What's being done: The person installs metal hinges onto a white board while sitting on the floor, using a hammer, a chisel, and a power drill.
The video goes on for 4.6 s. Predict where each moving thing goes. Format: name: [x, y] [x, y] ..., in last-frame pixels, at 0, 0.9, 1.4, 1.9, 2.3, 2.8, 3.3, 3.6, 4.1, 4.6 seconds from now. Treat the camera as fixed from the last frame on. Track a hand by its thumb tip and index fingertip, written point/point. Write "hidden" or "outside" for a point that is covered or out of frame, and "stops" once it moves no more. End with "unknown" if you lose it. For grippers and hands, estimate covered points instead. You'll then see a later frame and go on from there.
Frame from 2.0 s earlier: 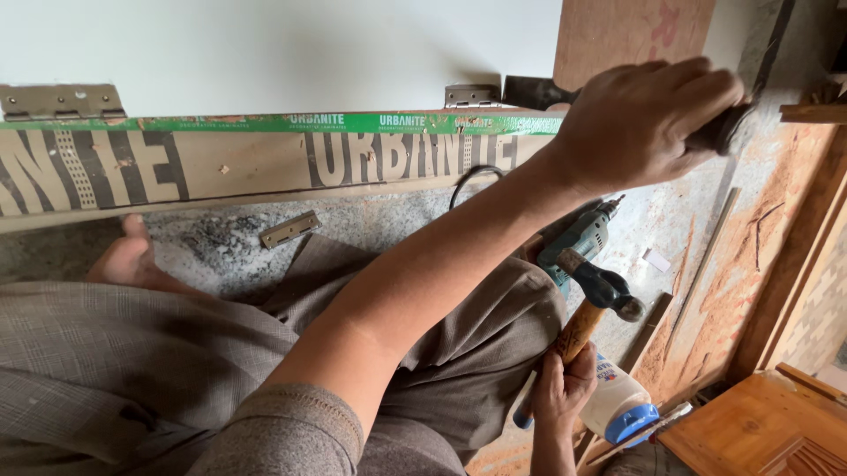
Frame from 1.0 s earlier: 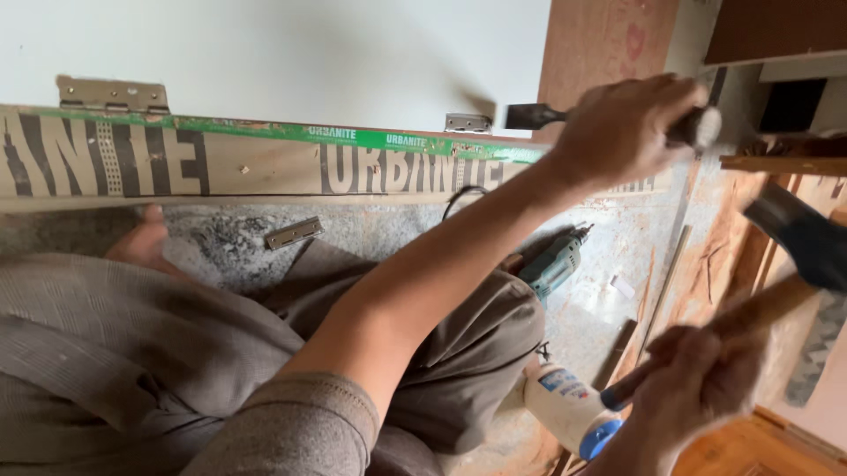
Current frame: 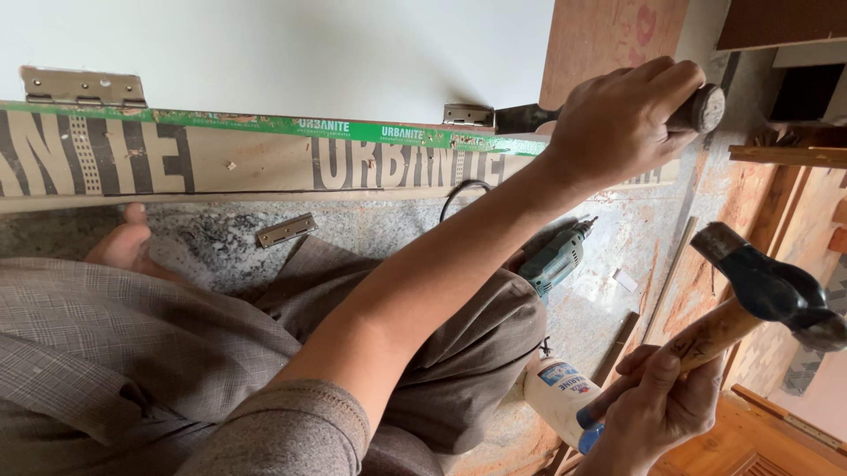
wood-handled chisel: [602, 115] [600, 101] [597, 100] [433, 192] [331, 250] [330, 234] [331, 232] [332, 229] [320, 233] [320, 233]
ball-peen hammer: [708, 337] [807, 218] [789, 223] [611, 338] [548, 272] [538, 258] stops
left hand: [702, 121]/[691, 87] [716, 94]/[705, 57] [710, 92]/[693, 65] unknown
right hand: [672, 340]/[710, 319] [818, 270]/[810, 265] [758, 253]/[791, 201] [592, 335]/[600, 311] [528, 251]/[544, 229] [482, 135]/[494, 116] [469, 132]/[477, 110] [468, 129]/[473, 117] [467, 131]/[474, 113] [464, 136]/[474, 119]

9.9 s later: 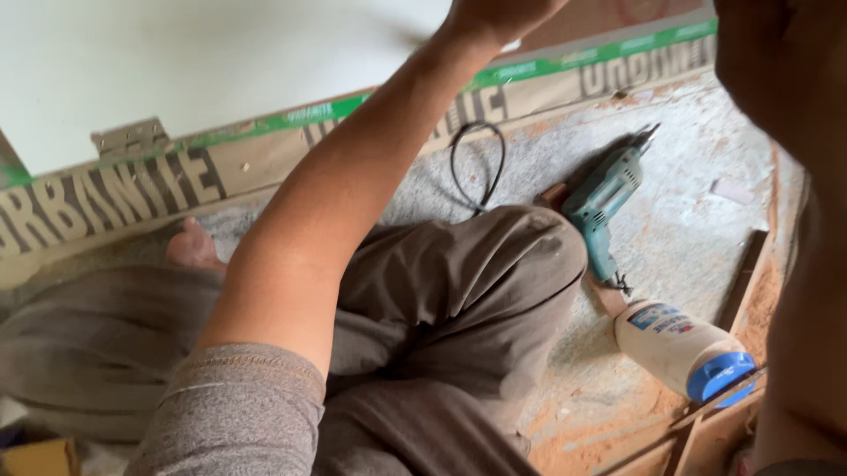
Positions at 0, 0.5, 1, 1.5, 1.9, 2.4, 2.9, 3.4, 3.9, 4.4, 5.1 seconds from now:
wood-handled chisel: hidden hidden [481, 5] [374, 119] [369, 116] [370, 125] [376, 124] [375, 123] [371, 110] [350, 92] [349, 104]
ball-peen hammer: hidden [802, 26] [610, 215] [570, 219] [528, 207] stops

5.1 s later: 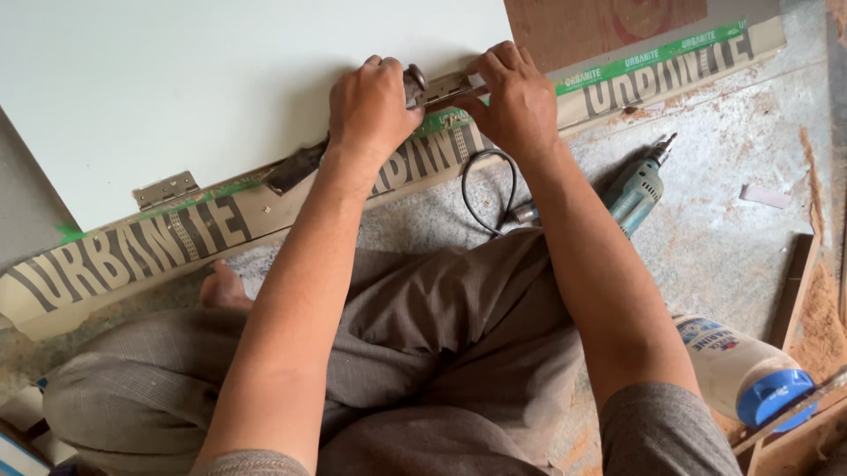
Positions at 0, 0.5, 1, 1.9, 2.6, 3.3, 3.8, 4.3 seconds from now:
wood-handled chisel: [341, 135] [343, 133] [346, 127] [370, 91] [350, 124] [340, 135] [345, 139] [374, 229]
metal hinge: [447, 90] [448, 88] [440, 94] [435, 97] [429, 97] [446, 94] [442, 97] [441, 103]
left hand: [415, 112]/[394, 87] [419, 112]/[396, 86] [415, 91]/[385, 76] [398, 82]/[384, 73] [402, 87]/[386, 73] [405, 112]/[392, 92] [398, 108]/[396, 96] [471, 232]/[435, 196]
right hand: [454, 102]/[474, 70] [463, 93]/[474, 74] [472, 98]/[495, 89] [443, 101]/[447, 87] [438, 109]/[448, 104] [451, 107]/[475, 60] [443, 108]/[489, 31] [542, 162]/[549, 160]

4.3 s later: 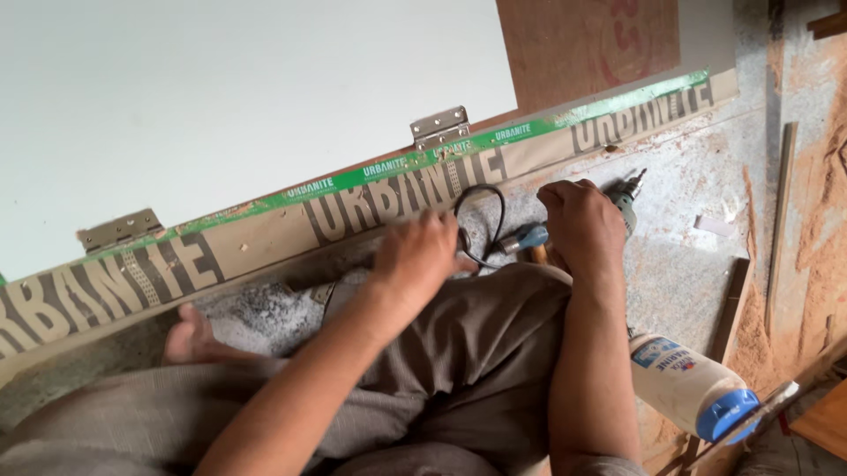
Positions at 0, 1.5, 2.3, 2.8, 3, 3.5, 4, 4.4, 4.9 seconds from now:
wood-handled chisel: [371, 260] [394, 262] stops
teal power drill: [619, 209] [619, 209] [619, 209] [619, 209] [619, 209] [608, 229] [618, 235] [708, 294] [764, 449]
white board: [238, 99] [221, 88] [238, 105] stops
left hand: [471, 262]/[434, 224] [418, 129]/[393, 116] outside [38, 456]/outside unknown
right hand: [540, 191]/[545, 188] [536, 193]/[550, 184] [453, 285]/[453, 269] [511, 293]/[512, 279] [561, 316]/[566, 300] [586, 280]/[618, 259] [602, 284]/[641, 253] [689, 359]/[702, 345] outside

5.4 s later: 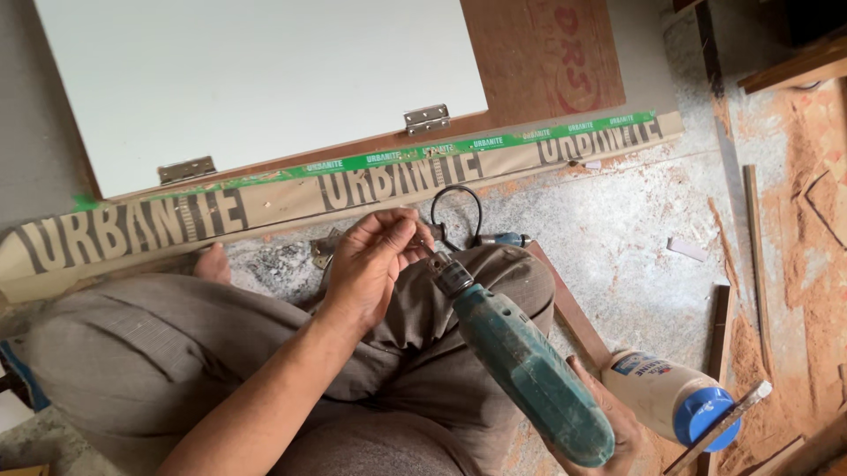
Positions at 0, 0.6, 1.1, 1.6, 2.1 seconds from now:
teal power drill: [527, 370] [560, 323] [517, 342] [522, 275] [480, 99]
small screw: [427, 249] [436, 224] [427, 224] [425, 179] hidden
left hand: [404, 224]/[410, 220] [419, 214]/[428, 213] [409, 208]/[418, 213] [423, 172]/[418, 178] [403, 122]/[405, 125]
right hand: [544, 408]/[574, 364] [578, 374]/[580, 339] [553, 385]/[577, 334] [561, 326]/[579, 280] [498, 122]/[498, 87]

